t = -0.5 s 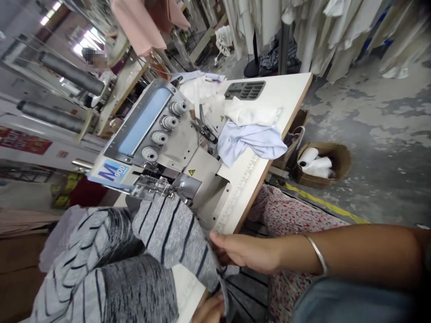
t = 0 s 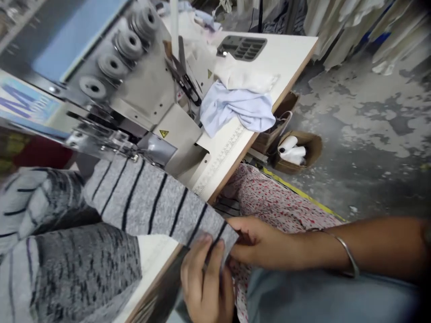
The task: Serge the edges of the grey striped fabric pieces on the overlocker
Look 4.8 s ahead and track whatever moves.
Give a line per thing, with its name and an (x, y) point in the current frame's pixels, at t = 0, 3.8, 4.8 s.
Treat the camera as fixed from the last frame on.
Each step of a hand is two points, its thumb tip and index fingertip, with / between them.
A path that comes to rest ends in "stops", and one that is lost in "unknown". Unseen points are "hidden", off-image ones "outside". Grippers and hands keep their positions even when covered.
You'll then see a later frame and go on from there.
grey striped fabric piece: (158, 202) (237, 258) (232, 233)
left hand: (213, 261)/(219, 250) (194, 283)/(191, 277) (218, 245)/(214, 234)
right hand: (222, 265)/(224, 255) (222, 217)/(227, 216) (242, 241)/(240, 247)

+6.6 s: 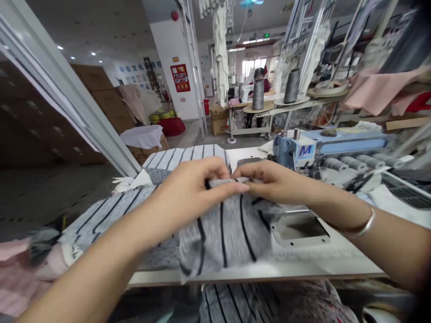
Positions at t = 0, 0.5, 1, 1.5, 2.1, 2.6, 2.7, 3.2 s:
grey striped fabric piece: (226, 224) (155, 210) (164, 213) (160, 212) (162, 208) stops
left hand: (240, 186)/(222, 191) (124, 178)/(120, 181) (134, 192)/(134, 184) (188, 237)/(193, 227) (180, 244)/(186, 229) (188, 239)/(190, 234) (187, 236)/(189, 233) (192, 230)/(190, 233)
right hand: (240, 184)/(235, 184) (191, 185)/(190, 189) (193, 197)/(189, 188) (199, 192)/(193, 181) (215, 215)/(204, 231) (207, 234)/(196, 234) (206, 232)/(197, 234) (203, 223)/(200, 228)

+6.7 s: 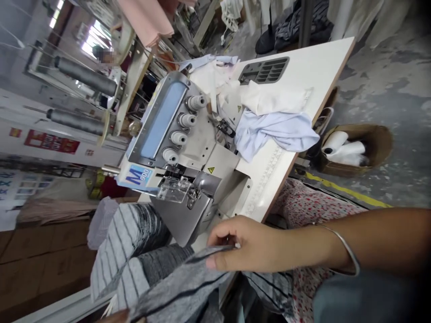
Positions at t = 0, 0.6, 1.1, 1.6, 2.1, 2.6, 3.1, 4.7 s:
grey striped fabric piece: (178, 289) (203, 242) (207, 217) (201, 227) (177, 225) (193, 225) (203, 225) (212, 232)
right hand: (208, 276)/(213, 266) (222, 242)/(231, 245) (218, 237)/(210, 233) (206, 247)/(210, 253) (197, 234)/(200, 229) (211, 233)/(221, 232) (214, 234)/(214, 229) (302, 312)/(307, 303)

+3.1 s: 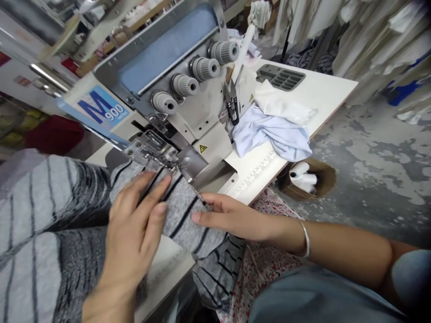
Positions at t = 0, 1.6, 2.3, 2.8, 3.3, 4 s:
grey striped fabric piece: (174, 208) (182, 219) (181, 214) (173, 226) (149, 192) (112, 165)
left hand: (160, 206)/(167, 180) (231, 308)/(261, 300) (228, 300)/(231, 281) unknown
right hand: (189, 220)/(186, 216) (257, 318)/(264, 309) (252, 291)/(255, 297) (236, 280)/(239, 284) (201, 216)/(200, 238) (193, 201)/(192, 214)

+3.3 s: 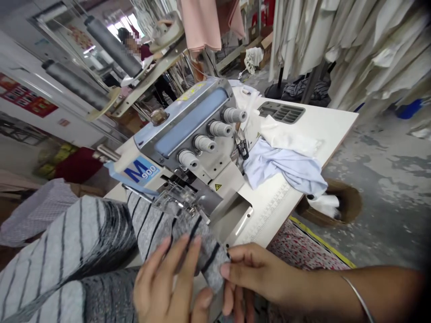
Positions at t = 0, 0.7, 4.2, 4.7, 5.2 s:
grey striped fabric piece: (172, 235) (140, 208) hidden hidden hidden
grey striped fabric piece: hidden hidden hidden (211, 282) (207, 306)
grey striped fabric piece: hidden hidden (88, 242) (96, 234) (50, 257)
left hand: (202, 284)/(200, 241) (153, 239)/(173, 216) unknown
right hand: (225, 266)/(222, 289) (214, 244)/(212, 255) unknown

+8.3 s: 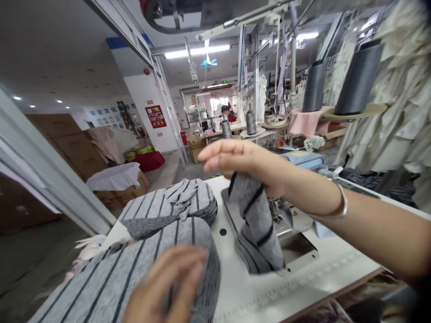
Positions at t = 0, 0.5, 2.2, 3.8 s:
grey striped fabric piece: (255, 224) (199, 219) (149, 278) (125, 271)
left hand: (198, 265)/(202, 257) (164, 195)/(162, 194) unknown
right hand: (205, 166)/(199, 160) (178, 193)/(173, 190) (192, 215)/(192, 207) (185, 196)/(185, 207)

